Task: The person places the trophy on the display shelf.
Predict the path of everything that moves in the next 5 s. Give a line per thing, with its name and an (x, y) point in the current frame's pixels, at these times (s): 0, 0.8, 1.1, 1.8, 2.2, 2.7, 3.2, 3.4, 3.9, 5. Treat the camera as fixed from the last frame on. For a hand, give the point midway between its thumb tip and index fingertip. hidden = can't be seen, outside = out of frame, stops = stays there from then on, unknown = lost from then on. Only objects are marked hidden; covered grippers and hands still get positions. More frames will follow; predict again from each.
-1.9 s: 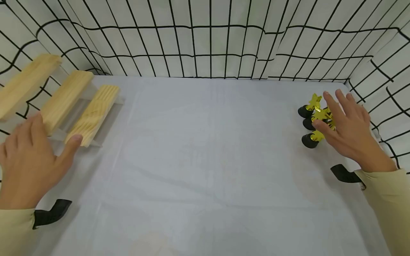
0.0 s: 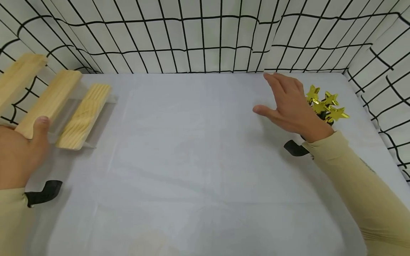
three-tier wooden display shelf: (50, 102) (52, 100) (55, 99) (64, 99) (68, 100) (70, 99) (82, 102) (91, 103) (112, 103) (141, 100)
left hand: (16, 122) (16, 119) (23, 122) (31, 122) (33, 122) (38, 119) (47, 124) (53, 125) (76, 120) (107, 114)
right hand: (251, 92) (226, 86) (212, 84) (173, 86) (161, 82) (156, 83) (144, 85) (140, 87) (140, 96) (162, 103)

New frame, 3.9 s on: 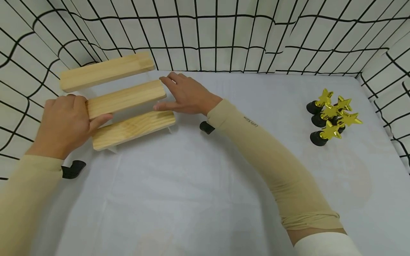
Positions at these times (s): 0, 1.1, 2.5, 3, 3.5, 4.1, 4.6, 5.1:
three-tier wooden display shelf: (124, 100) (153, 98) (203, 98) (215, 98) (226, 99) stops
left hand: (90, 116) (119, 110) (169, 107) (181, 106) (191, 107) stops
right hand: (152, 93) (173, 101) (221, 105) (232, 104) (242, 105) (244, 105) (246, 101) (279, 92)

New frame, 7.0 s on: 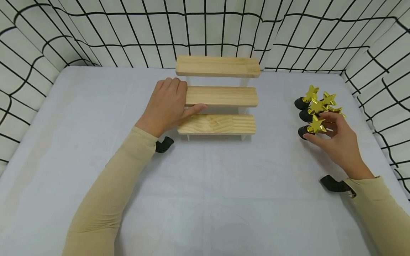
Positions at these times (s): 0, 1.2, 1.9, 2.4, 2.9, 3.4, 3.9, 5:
gold star trophy with black base: (312, 128) (282, 116) (275, 112) (274, 112) (274, 113) (273, 113) (273, 113) (273, 108)
right hand: (303, 127) (272, 119) (265, 115) (264, 116) (264, 117) (265, 117) (265, 116) (266, 113)

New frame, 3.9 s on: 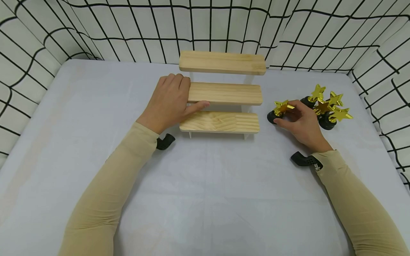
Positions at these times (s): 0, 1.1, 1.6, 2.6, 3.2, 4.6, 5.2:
gold star trophy with black base: (279, 112) (281, 107) (284, 104) (259, 100) (234, 105) (211, 119) (211, 118)
right hand: (269, 115) (270, 112) (274, 109) (247, 106) (224, 110) (203, 123) (203, 121)

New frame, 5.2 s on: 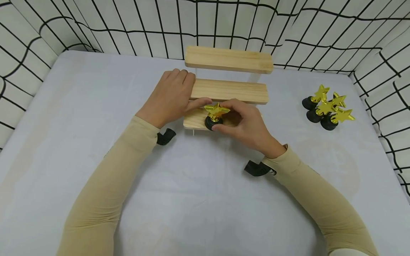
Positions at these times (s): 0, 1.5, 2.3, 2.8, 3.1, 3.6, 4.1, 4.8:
gold star trophy with black base: (215, 117) (207, 113) stops
right hand: (208, 119) (199, 117) (221, 117) (256, 104) (284, 89) (319, 80) (334, 83) (339, 89)

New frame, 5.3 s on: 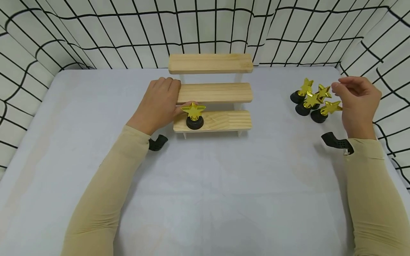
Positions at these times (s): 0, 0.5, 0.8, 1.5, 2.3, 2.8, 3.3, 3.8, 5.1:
right hand: (327, 82) (332, 81) (331, 87) (320, 104) (314, 112) (312, 114) stops

